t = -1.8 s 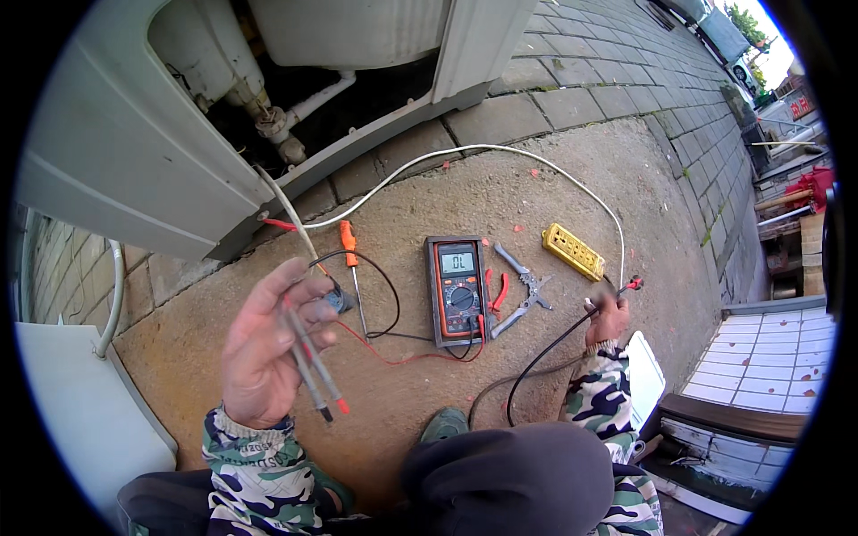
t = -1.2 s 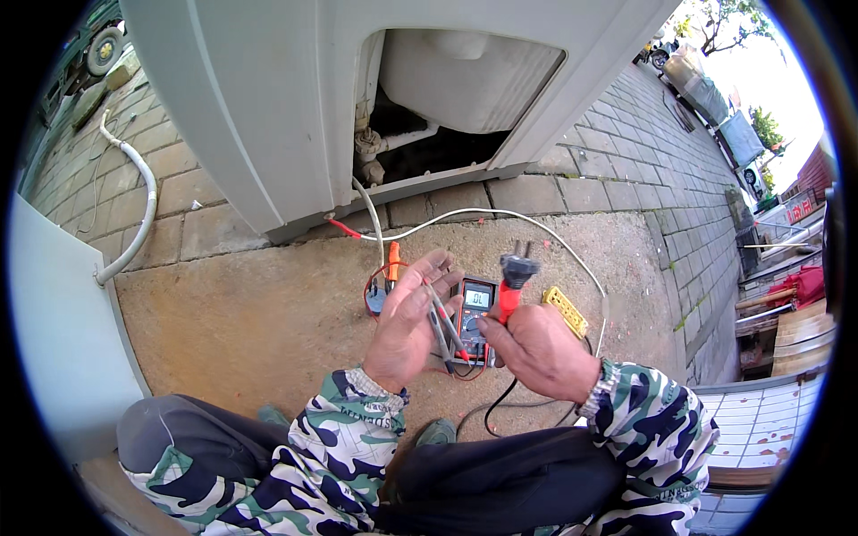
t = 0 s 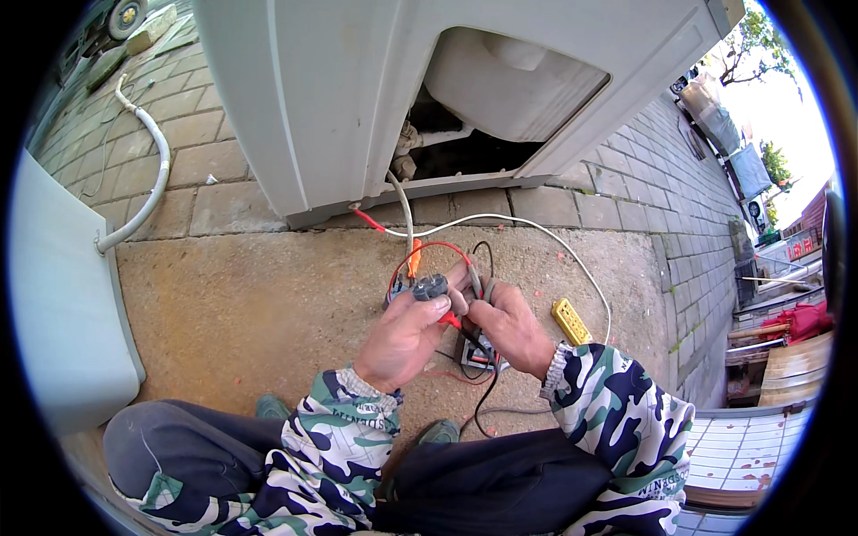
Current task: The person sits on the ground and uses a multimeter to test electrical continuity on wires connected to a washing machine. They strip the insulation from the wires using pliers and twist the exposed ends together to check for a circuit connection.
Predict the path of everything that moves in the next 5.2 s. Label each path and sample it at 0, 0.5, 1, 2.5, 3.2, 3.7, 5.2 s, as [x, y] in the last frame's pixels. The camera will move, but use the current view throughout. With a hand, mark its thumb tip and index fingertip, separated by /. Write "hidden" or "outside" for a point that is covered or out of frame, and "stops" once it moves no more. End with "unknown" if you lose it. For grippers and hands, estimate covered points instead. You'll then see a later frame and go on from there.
red and black multimeter test probes: [479, 297] [536, 299] [511, 283] [518, 275] [523, 272] [517, 273] [431, 259]
black and red power plug with cord: [432, 291] [419, 284] [449, 313] [464, 297] [467, 297] [464, 300] [402, 280]
left hand: [441, 302]/[460, 303] [433, 298]/[452, 279] [489, 324]/[486, 305] [465, 315]/[458, 278] [461, 313]/[458, 278] [459, 309]/[455, 281] [391, 284]/[391, 268]
right hand: [465, 298]/[464, 310] [551, 235]/[536, 260] [513, 259]/[507, 267] [505, 266]/[498, 285] [506, 267]/[499, 285] [501, 265]/[495, 284] [473, 293]/[469, 295]

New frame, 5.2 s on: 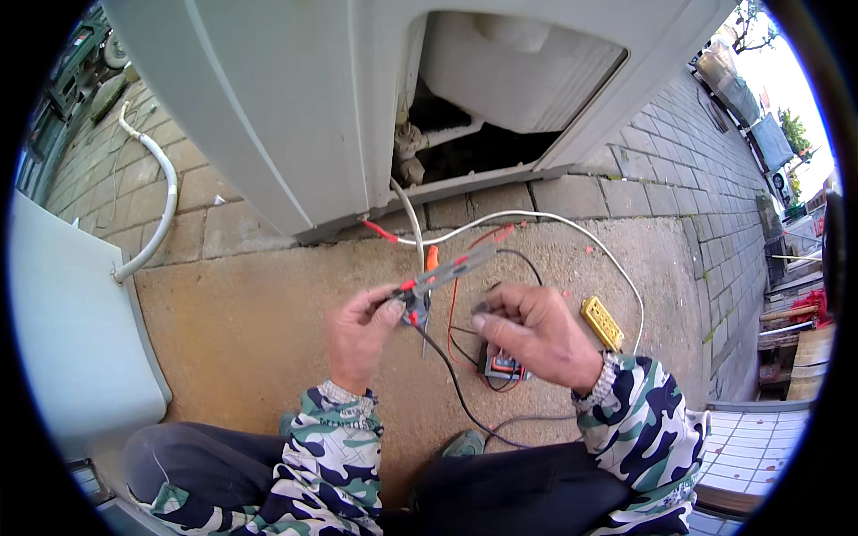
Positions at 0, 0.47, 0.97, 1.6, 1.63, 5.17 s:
red and black multimeter test probes: [440, 276] [487, 399] outside outside outside outside
black and red power plug with cord: [405, 306] [428, 425] outside outside outside outside
left hand: [397, 307]/[398, 288] [433, 428]/[437, 405] outside outside outside outside
right hand: [481, 321]/[479, 320] [584, 405]/[569, 391] unknown

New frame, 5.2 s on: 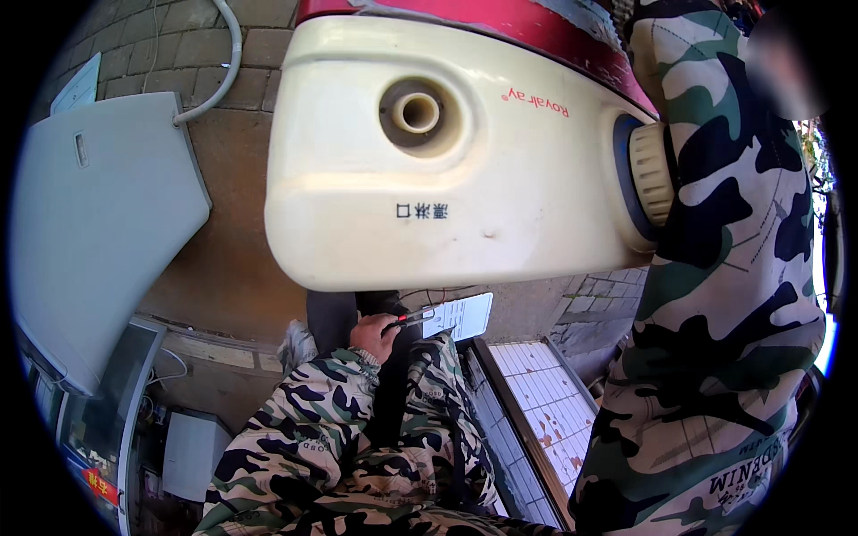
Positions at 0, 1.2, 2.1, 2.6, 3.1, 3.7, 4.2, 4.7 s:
red and black multimeter test probes: [416, 318] [434, 309] hidden hidden hidden hidden hidden hidden
black and red power plug with cord: [394, 326] [428, 309] [452, 266] [432, 227] [446, 217] [439, 219] [432, 222] [432, 222]
grey wire stripper pliers: [466, 234] [466, 234] [466, 234] [460, 216] [497, 247] [468, 209] [455, 202] [452, 201]
left hand: [397, 329]/[393, 318] [426, 311]/[429, 302] [444, 271]/[448, 261] [422, 231]/[428, 216] [432, 225]/[441, 203] [452, 213]/[452, 219] [432, 212]/[433, 216] [400, 169]/[402, 157]
right hand: outside [442, 299]/[434, 307] [479, 235]/[483, 235] [457, 219]/[464, 219] [498, 253]/[499, 252] [478, 226]/[507, 217] [448, 224]/[440, 198] [442, 212]/[440, 207]

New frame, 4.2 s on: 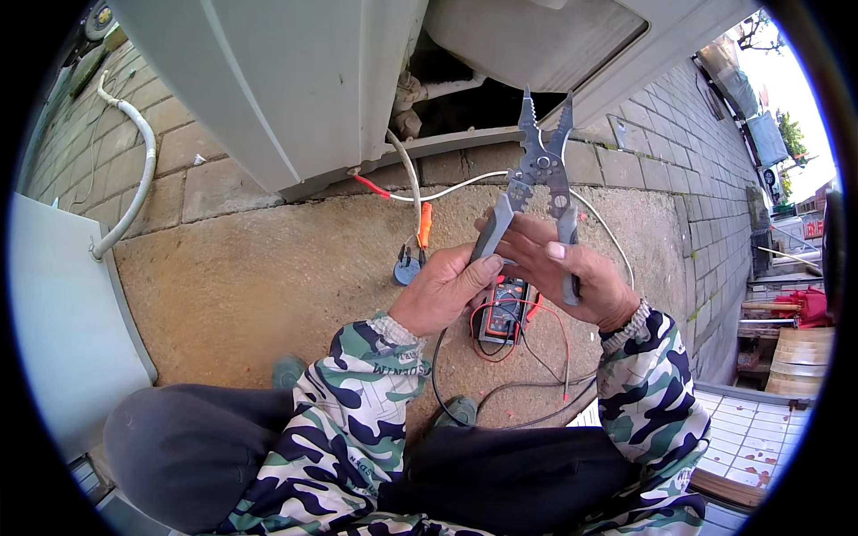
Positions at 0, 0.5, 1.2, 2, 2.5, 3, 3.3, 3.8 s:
grey wire stripper pliers: [539, 166] [525, 205] [470, 284] [466, 265] [464, 265] [467, 275] [487, 282] [662, 206]
blue-grey cylindrical capacitor: [408, 271] [408, 271] [431, 276] [436, 259] [436, 263] hidden hidden hidden
white sheathed wire cable: [413, 180] [413, 180] [423, 188] [429, 175] [424, 173] [416, 178] [425, 190] [398, 194]
left hand: [497, 259]/[503, 278] [395, 229]/[391, 210] [430, 244]/[434, 228] [439, 232]/[446, 219] [438, 233]/[445, 217] [435, 245]/[442, 243] [446, 267]/[435, 266] [378, 254]/[366, 264]
right hand: [551, 252]/[495, 224] [515, 261]/[505, 261] [486, 328]/[481, 334] [466, 310]/[469, 327] [467, 311]/[471, 331] [482, 313]/[486, 337] [512, 315]/[518, 326] [653, 233]/[654, 252]

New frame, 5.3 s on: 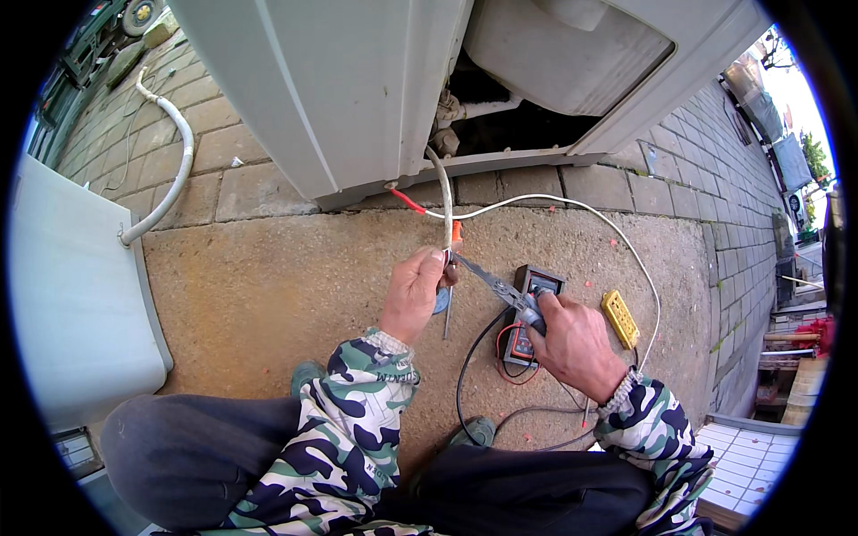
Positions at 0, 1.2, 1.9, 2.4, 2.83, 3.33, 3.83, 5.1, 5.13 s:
grey wire stripper pliers: [508, 293] [507, 293] [501, 300] [500, 297] [508, 285] [522, 271] [529, 259] [455, 249] [456, 249]
blue-grey cylindrical capacitor: [440, 300] hidden [449, 328] [451, 330] [435, 326] [416, 321] hidden [430, 321] [431, 320]
white sheathed wire cable: [448, 204] [447, 206] [446, 210] [446, 211] [448, 213] [439, 209] [436, 208] [425, 208] [427, 209]
left hand: [439, 252]/[459, 248] [441, 253]/[439, 254] [435, 259]/[437, 262] [434, 259]/[441, 269] [465, 276]/[463, 295] [428, 266]/[438, 283] [426, 264]/[434, 261] [430, 261]/[434, 266] [433, 261]/[436, 266]
right hand: [532, 331]/[547, 311] [535, 326]/[550, 306] [527, 332]/[542, 305] [530, 328]/[545, 304] [550, 292]/[556, 283] [561, 274]/[560, 246] [566, 286]/[566, 240] [494, 279]/[488, 219] [495, 277]/[489, 219]

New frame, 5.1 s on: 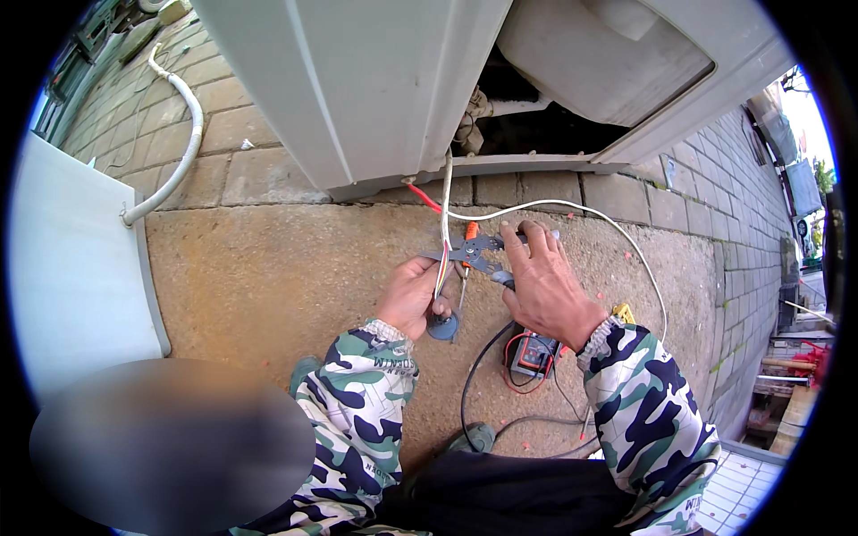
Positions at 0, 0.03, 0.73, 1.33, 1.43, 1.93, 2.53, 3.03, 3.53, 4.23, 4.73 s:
grey wire stripper pliers: [475, 253] [476, 254] [479, 253] [486, 260] [481, 260] [488, 267] [484, 269] [530, 264] [503, 294] [445, 353] [445, 353]
blue-grey cylindrical capacitor: [442, 326] [444, 325] [456, 319] [457, 325] [453, 325] [445, 328] [440, 327] [429, 316] [443, 324] [482, 327] [484, 330]
white sheathed wire cable: [446, 208] [448, 208] [450, 208] [460, 207] [454, 208] [454, 210] [453, 212] [448, 214] [450, 210] [463, 203] [472, 201]
left hand: [448, 264]/[450, 269] [450, 264]/[452, 269] [454, 265]/[460, 260] [455, 273]/[468, 271] [450, 273]/[463, 272] [452, 271]/[463, 278] [457, 275]/[466, 277] [413, 272]/[422, 262] [427, 289]/[432, 292] [456, 298]/[458, 272] [475, 294]/[476, 256]
right hand: [512, 288]/[512, 226] [513, 286]/[513, 225] [519, 268]/[506, 222] [529, 269]/[518, 239] [527, 263]/[519, 242] [533, 270]/[529, 256] [526, 270]/[521, 256] [547, 287]/[562, 279] [477, 324]/[483, 309] [493, 314]/[485, 308] [490, 318]/[489, 312]

